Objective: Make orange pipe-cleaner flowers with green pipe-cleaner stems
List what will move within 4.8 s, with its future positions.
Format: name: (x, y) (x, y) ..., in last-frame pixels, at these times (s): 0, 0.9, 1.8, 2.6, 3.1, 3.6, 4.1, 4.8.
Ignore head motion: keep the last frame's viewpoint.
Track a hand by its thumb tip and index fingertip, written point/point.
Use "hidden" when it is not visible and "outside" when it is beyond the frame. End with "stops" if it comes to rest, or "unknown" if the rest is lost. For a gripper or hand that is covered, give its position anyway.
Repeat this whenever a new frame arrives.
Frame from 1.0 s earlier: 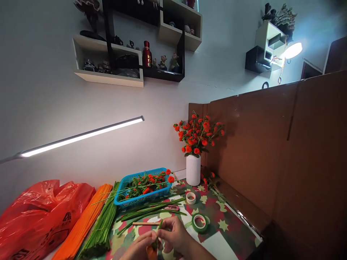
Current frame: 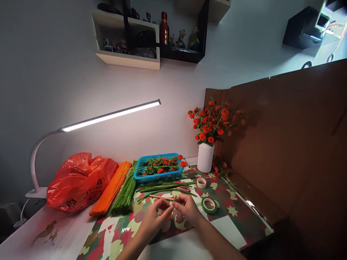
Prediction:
orange pipe-cleaner flower with green stem: (165, 220) (165, 219) (167, 223) (168, 222) (166, 225) (167, 224) (163, 227) (164, 224)
left hand: (173, 207)/(170, 212) (172, 212)/(172, 218) (173, 212)/(172, 221) (173, 208)/(173, 216) (172, 213)/(173, 222) (171, 212)/(170, 218) (176, 214)/(172, 227) (174, 213)/(172, 222)
right hand: (171, 203)/(176, 208) (171, 209)/(169, 210) (170, 208)/(171, 210) (173, 204)/(175, 208) (171, 208)/(173, 213) stops

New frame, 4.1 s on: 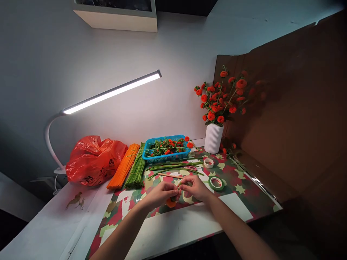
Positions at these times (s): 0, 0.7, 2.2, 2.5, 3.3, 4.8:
left hand: (183, 191)/(179, 201) (181, 189)/(179, 196) stops

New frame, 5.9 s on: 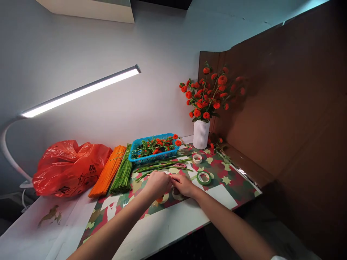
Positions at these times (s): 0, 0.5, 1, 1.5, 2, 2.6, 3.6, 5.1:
orange pipe-cleaner flower with green stem: (160, 199) (164, 183) (155, 204) (158, 193) (151, 188) (153, 189) (154, 185) (153, 190)
left hand: (170, 180)/(166, 187) (169, 165)/(170, 171) (153, 179)/(156, 180) (147, 180)/(150, 180) (143, 177)/(145, 177) (151, 183)/(153, 183) (153, 182)/(155, 178) (152, 187)/(152, 191)
right hand: (169, 180)/(169, 186) (169, 184)/(167, 183) (170, 185)/(167, 187) (170, 185)/(167, 187) (169, 187)/(167, 191) (164, 188)/(162, 182) (157, 182)/(151, 181) (157, 186)/(154, 189)

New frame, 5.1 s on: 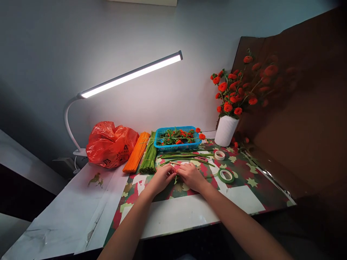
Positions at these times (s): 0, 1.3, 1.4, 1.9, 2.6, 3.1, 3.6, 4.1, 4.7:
orange pipe-cleaner flower with green stem: (176, 176) (177, 176) (177, 174) (177, 171) (175, 179) (178, 175) (177, 169) (179, 169) (179, 171)
left hand: (175, 173)/(175, 177) (178, 172)/(177, 175) (178, 170)/(177, 174) (177, 168)/(176, 170) (179, 173)/(177, 175) (178, 171)/(179, 172) (175, 166)/(176, 163) (178, 171)/(178, 166) (178, 169)/(178, 167)
right hand: (179, 173)/(176, 175) (180, 173)/(180, 178) (180, 171)/(180, 177) (179, 171)/(181, 177) (180, 177)/(182, 182) (180, 173)/(186, 180) (180, 170)/(183, 178) (183, 167)/(183, 170) (182, 169)/(181, 172)

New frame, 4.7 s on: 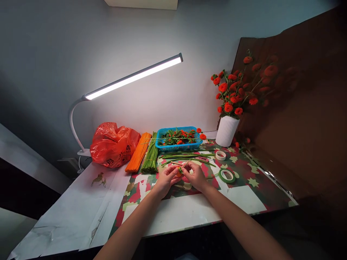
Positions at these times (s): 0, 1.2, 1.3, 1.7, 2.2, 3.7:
orange pipe-cleaner flower with green stem: (180, 170) (172, 168) (172, 169) (174, 176) (179, 175) (176, 173)
left hand: (179, 169)/(179, 167) (178, 171)/(174, 164) (178, 172)/(175, 165) (183, 178)/(180, 171) (182, 178)/(181, 169) (180, 174)/(180, 169)
right hand: (182, 169)/(182, 171) (186, 165)/(185, 167) (184, 169)/(184, 171) (176, 181)/(174, 178) (179, 175)/(179, 181) (177, 175)/(178, 181)

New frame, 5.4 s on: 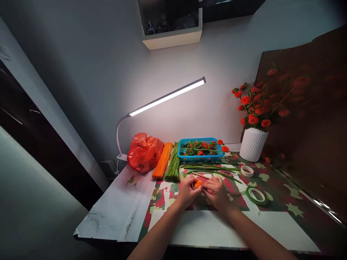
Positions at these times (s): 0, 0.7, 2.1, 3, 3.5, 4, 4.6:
bundle of orange pipe cleaners: (163, 160) (163, 160) (163, 160) (154, 171) (151, 192) (160, 217) (166, 210)
right hand: (200, 186)/(202, 193) (207, 179)/(201, 177) (208, 182)/(206, 184) (210, 182)/(207, 183) (178, 202)/(177, 202) (160, 239)/(165, 233) (169, 230)/(175, 214)

